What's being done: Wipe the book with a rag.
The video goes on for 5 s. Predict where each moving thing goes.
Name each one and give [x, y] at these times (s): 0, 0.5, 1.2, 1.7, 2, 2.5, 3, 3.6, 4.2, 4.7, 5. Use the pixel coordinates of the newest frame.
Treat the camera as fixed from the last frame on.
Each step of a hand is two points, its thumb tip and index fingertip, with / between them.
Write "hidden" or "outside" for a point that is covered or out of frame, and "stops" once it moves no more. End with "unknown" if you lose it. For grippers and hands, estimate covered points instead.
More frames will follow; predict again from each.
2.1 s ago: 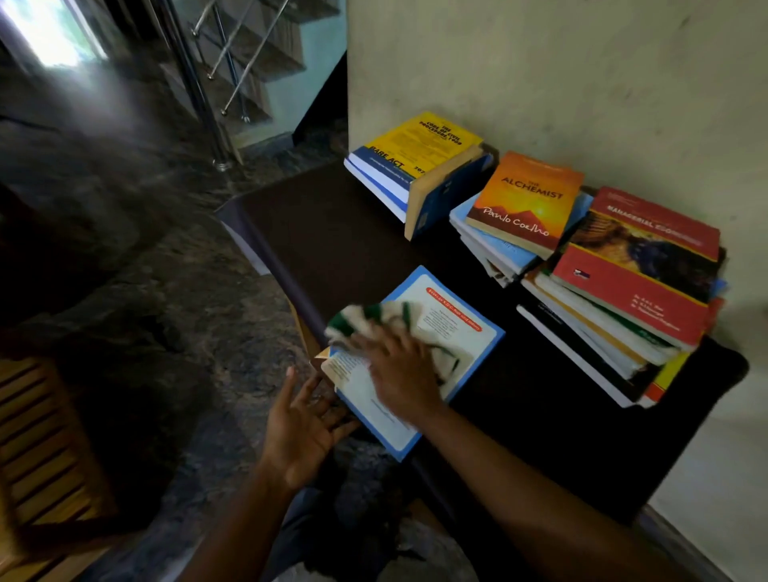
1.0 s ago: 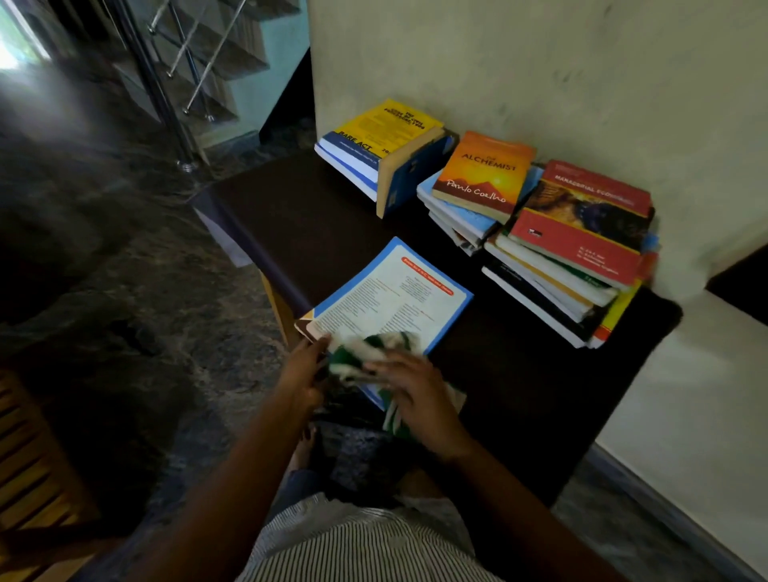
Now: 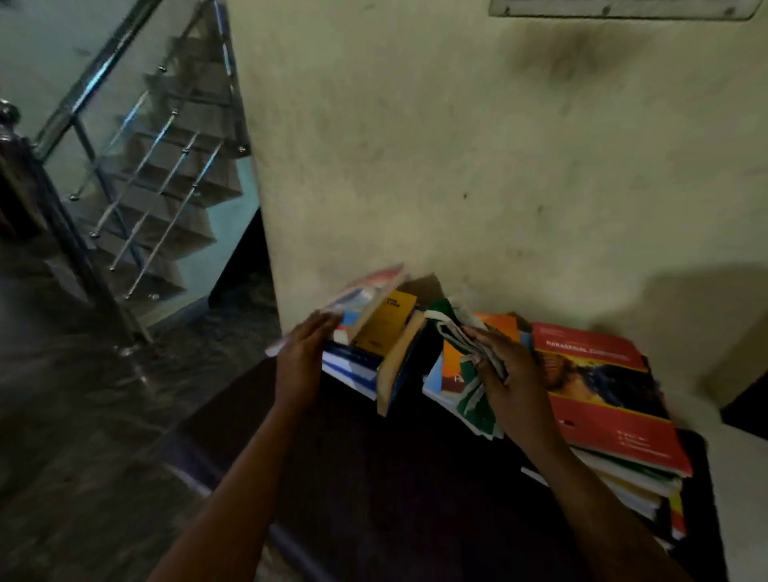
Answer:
green and white striped rag: [468, 360] [449, 343] [663, 452] [688, 489] [617, 511] [487, 502] outside [525, 539] outside [553, 570] [475, 508]
blue and red Management Accounting book: [348, 307] [354, 308] [373, 326] stops
red Managerial Economics book: [606, 394] [606, 394] [584, 382] [585, 396] [548, 512] outside outside outside outside outside outside
left hand: [330, 348]/[336, 316] [358, 362]/[366, 338] [567, 422]/[529, 414] [543, 434]/[530, 416] [472, 545]/[477, 517] outside outside outside outside outside outside
right hand: [472, 356]/[467, 326] [461, 349]/[455, 325] [670, 469]/[652, 436] [705, 504]/[685, 455] [647, 530]/[613, 482] [496, 504]/[476, 475] outside outside/[508, 551] outside/[529, 574] outside/[552, 559] [495, 530]/[472, 496]

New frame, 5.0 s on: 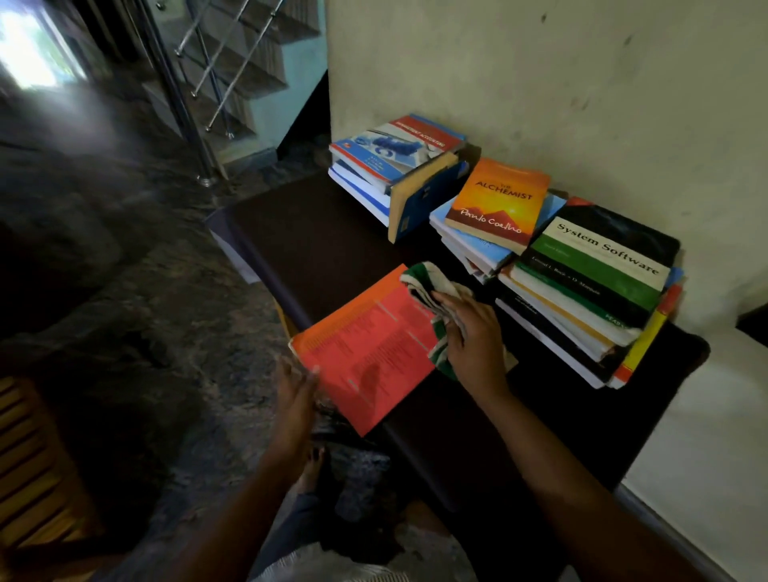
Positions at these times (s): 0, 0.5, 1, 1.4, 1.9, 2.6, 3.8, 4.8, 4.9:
green and white striped rag: [437, 302] [353, 320] [439, 304] [348, 383] [429, 289] [450, 137] [618, 280] [626, 312] [612, 312]
red Managerial Economics book: [374, 350] [383, 344] [375, 344] [380, 342] [347, 308] [374, 124] [388, 142] stops
green and black System Software book: [600, 260] [600, 260] [600, 260] [600, 260] [600, 260] [600, 260] [594, 257] [549, 318] [537, 324]
left hand: [313, 361]/[303, 348] [275, 351]/[317, 356] [273, 352]/[316, 353] [285, 355]/[321, 356] [274, 295]/[284, 283] [357, 150]/[371, 122] [545, 261]/[525, 277] [480, 331]/[482, 327] [456, 334]/[458, 334]
right hand: [448, 322]/[437, 293] [333, 350]/[319, 330] [444, 318]/[438, 288] [346, 428]/[320, 403] [443, 302]/[429, 267] [457, 157]/[450, 110] [620, 306]/[625, 260] [648, 348]/[642, 305] [627, 345]/[623, 301]

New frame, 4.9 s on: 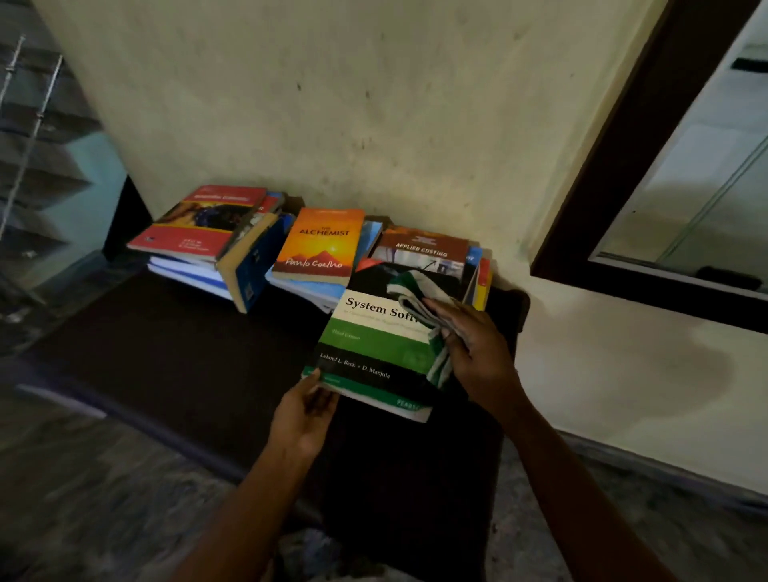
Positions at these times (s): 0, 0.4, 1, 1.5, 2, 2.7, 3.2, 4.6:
green and white striped rag: [422, 310] [348, 350] [328, 356] [272, 479] [361, 392] [357, 379] [320, 399] [306, 439]
green and black System Software book: [384, 340] [344, 429] [329, 453] [335, 428] [330, 441] [272, 381] [281, 450] [295, 451]
left hand: [320, 380]/[321, 379] [267, 472]/[272, 461] [249, 501]/[263, 492] [223, 489]/[264, 489] [235, 492]/[265, 488] [225, 444]/[205, 416] [298, 561]/[295, 503] [168, 511]/[226, 495]
right hand: [442, 332]/[426, 298] [365, 360]/[340, 333] [338, 374]/[326, 344] [288, 526]/[254, 507] [363, 434]/[343, 406] [365, 384]/[351, 359] [330, 408]/[312, 386] [305, 497]/[283, 465]

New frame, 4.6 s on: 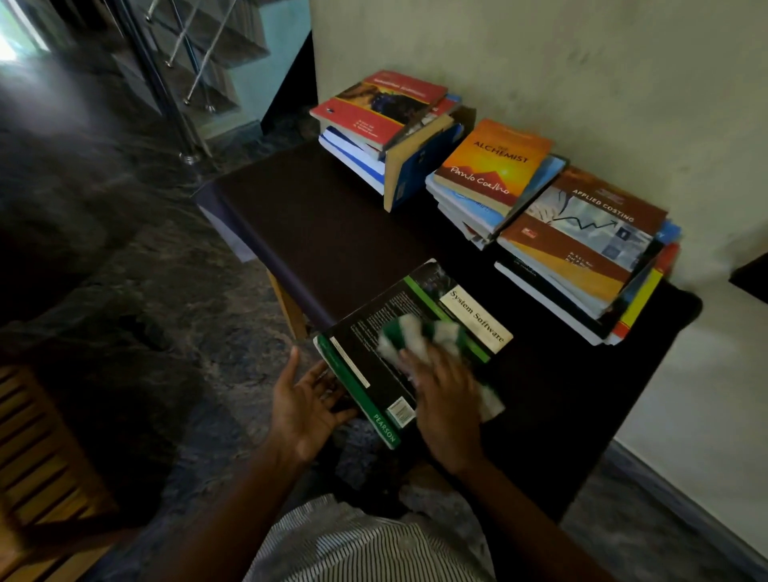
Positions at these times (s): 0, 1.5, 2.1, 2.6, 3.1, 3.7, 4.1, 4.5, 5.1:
green and white striped rag: [426, 344] [444, 69] [450, 98] [483, 119] [589, 234] [527, 280] [448, 275] [395, 319] [469, 322]
green and black System Software book: [410, 350] [352, 78] [376, 97] stops
brown Applied Costing book: [586, 233] [586, 233] [586, 233] [586, 233] [579, 224] [477, 316] [409, 346] [422, 340] [417, 343]
left hand: [305, 349]/[345, 359] [349, 91]/[363, 63] [379, 136]/[398, 124] [418, 147]/[430, 131] [526, 234]/[517, 245] [403, 305]/[407, 304] [333, 331]/[347, 336] [322, 322]/[351, 332] [333, 335]/[353, 337]
right hand: [410, 392]/[399, 357] [457, 79]/[449, 40] [458, 95]/[459, 77] [503, 134]/[500, 104] [599, 256]/[599, 223] [541, 287]/[528, 257] [464, 286]/[450, 257] [373, 349]/[360, 334] [446, 362]/[442, 323]

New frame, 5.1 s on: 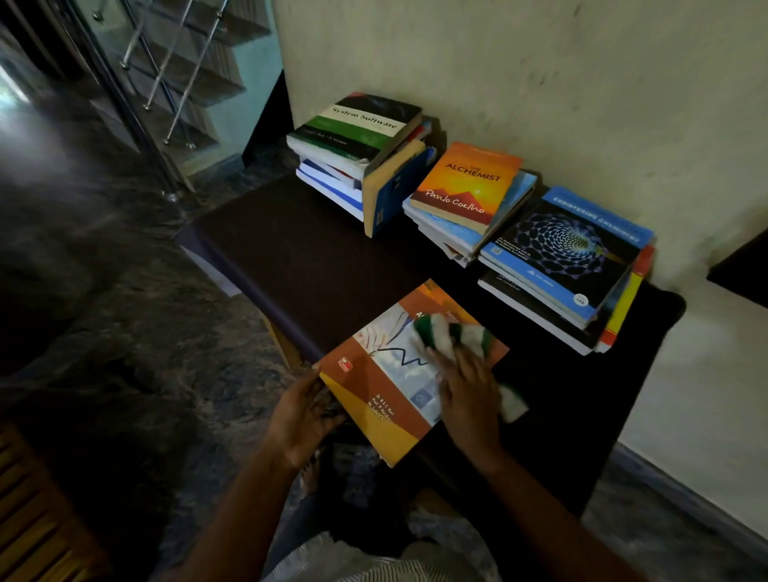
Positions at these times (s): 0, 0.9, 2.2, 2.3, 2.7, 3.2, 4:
green and white striped rag: [458, 342] [488, 382] [310, 349] [328, 339] [400, 349] [396, 359] [409, 116]
brown Applied Costing book: [408, 370] [392, 307] [389, 355] [387, 355] [382, 359] [349, 352] [328, 114]
left hand: [322, 368]/[342, 368] [360, 363]/[382, 346] [272, 349]/[318, 354] [279, 348]/[320, 355] [304, 355]/[325, 366] [292, 353]/[301, 348] [313, 134]/[328, 109]
right hand: [439, 384]/[432, 346] [500, 401]/[496, 356] [315, 371]/[295, 348] [365, 343]/[348, 314] [386, 394]/[375, 361] [418, 382]/[391, 346] [424, 133]/[404, 92]

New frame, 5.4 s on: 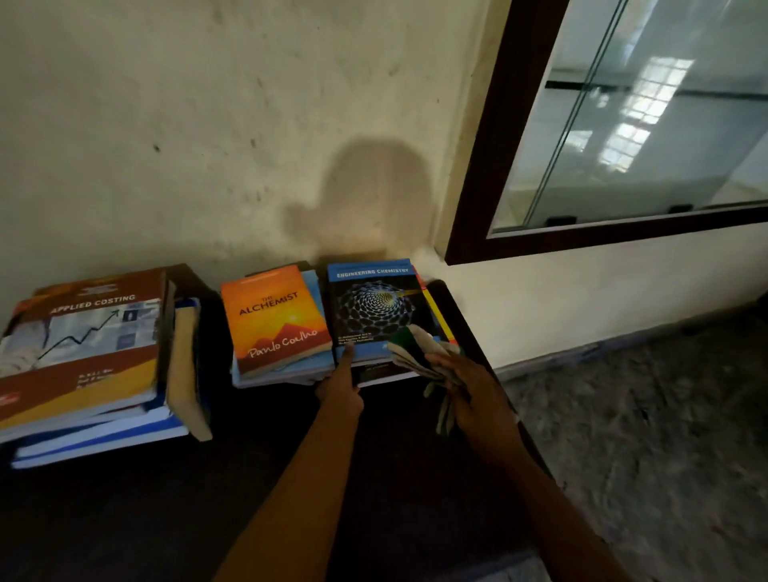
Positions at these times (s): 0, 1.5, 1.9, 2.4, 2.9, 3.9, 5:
green and white striped rag: [426, 365] [355, 435] [373, 574] [425, 552] [455, 447] [328, 441] outside
blue and black Engineering Chemistry book: [377, 310] [428, 530] [426, 518] [421, 523] [461, 529] [392, 550] [391, 540]
left hand: [355, 341]/[341, 368] outside outside outside outside outside outside
right hand: [450, 383]/[426, 356] [371, 472]/[337, 450] [409, 539]/[370, 541] outside [475, 442]/[451, 427] [337, 462]/[308, 436] outside

